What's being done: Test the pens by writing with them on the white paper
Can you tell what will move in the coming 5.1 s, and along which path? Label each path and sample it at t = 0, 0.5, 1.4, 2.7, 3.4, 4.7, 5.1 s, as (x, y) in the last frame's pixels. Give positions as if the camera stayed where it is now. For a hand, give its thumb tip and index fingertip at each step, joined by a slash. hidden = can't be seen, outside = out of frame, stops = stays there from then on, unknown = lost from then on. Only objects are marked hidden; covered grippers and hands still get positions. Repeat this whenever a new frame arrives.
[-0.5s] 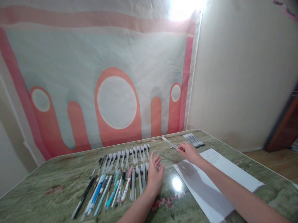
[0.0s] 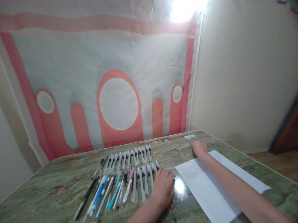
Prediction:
translucent white pen with black end: (158, 168) (158, 168) (156, 172) (164, 165) (166, 164) (150, 162) (146, 162)
left hand: (173, 183)/(178, 180) (173, 183)/(177, 183) (150, 164)/(152, 157) (156, 165)/(157, 158) (157, 166)/(157, 158) (146, 156)/(148, 157) (140, 158)/(141, 158)

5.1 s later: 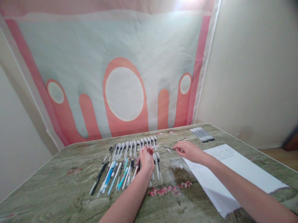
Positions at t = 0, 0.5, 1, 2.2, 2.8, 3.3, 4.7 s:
translucent white pen with black end: (151, 151) (154, 150) (165, 150) stops
left hand: (145, 147)/(146, 147) (149, 147)/(150, 147) (159, 148)/(161, 148) stops
right hand: (178, 151)/(174, 150) (178, 150)/(174, 151) (175, 145)/(172, 142) (175, 147)/(174, 145) (174, 148)/(173, 148) (174, 148)/(173, 147) (174, 144)/(174, 150)

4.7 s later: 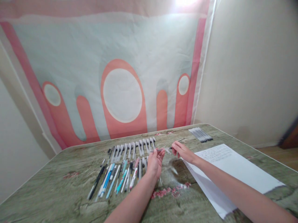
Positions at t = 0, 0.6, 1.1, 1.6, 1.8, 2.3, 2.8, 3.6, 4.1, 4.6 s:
translucent white pen with black end: (165, 149) (165, 149) (166, 149) (166, 148) (166, 148) (167, 148) (185, 133) (214, 158) stops
left hand: (157, 150)/(158, 150) (157, 149)/(158, 149) (157, 149)/(158, 149) (157, 149)/(159, 149) (158, 149)/(159, 149) (159, 149)/(161, 149) (194, 179)/(198, 171) (202, 195)/(205, 181) (201, 194)/(206, 181) (201, 197)/(202, 181)
right hand: (173, 145)/(173, 151) (173, 146)/(173, 151) (172, 147)/(174, 153) (172, 148)/(175, 154) (172, 146)/(175, 155) (171, 150)/(170, 149) (185, 132)/(180, 135) (206, 160)/(209, 164) stops

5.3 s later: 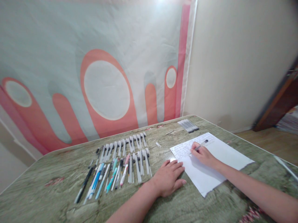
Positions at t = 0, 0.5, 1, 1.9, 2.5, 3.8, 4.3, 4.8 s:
translucent white pen with black end: (199, 147) (199, 147) (199, 147) (199, 146) (163, 147) (163, 150) (171, 152) (173, 151)
right hand: (193, 150)/(194, 153) (193, 150)/(194, 153) (193, 150)/(194, 153) (190, 145)/(189, 148) (159, 146)/(158, 144) (162, 149)/(160, 147) (166, 151)/(165, 151) (165, 152)/(166, 149)

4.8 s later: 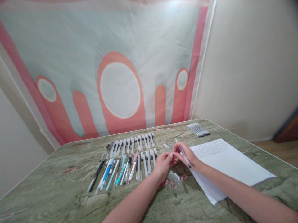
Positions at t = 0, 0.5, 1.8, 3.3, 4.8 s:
left hand: (173, 153)/(175, 156) (173, 153)/(175, 157) (169, 152)/(170, 155) (169, 153)/(169, 154) (159, 146)/(160, 145)
right hand: (175, 153)/(175, 150) (176, 154)/(176, 151) (177, 151)/(175, 155) (175, 153)/(173, 155) (173, 153)/(168, 151)

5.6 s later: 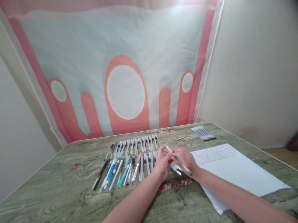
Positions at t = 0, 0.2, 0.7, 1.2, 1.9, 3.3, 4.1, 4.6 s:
translucent white pen with black end: (179, 160) (176, 158) (170, 152) (170, 152) (166, 151) (151, 175) (158, 165) (159, 168)
translucent pen cap: (168, 149) (165, 147) (163, 145) (163, 145) (157, 144) hidden (158, 155) (158, 155)
left hand: (171, 151)/(167, 147) (168, 150)/(163, 145) (169, 149)/(160, 141) (168, 149)/(161, 142) (163, 147)/(152, 141) (142, 142)/(141, 140) (155, 152)/(154, 152) (158, 164)/(157, 162)
right hand: (174, 159)/(172, 157) (173, 161)/(171, 157) (175, 162)/(170, 160) (175, 162)/(170, 160) (174, 156)/(174, 158) (152, 174)/(150, 168) (164, 155)/(160, 156) (164, 160)/(159, 159)

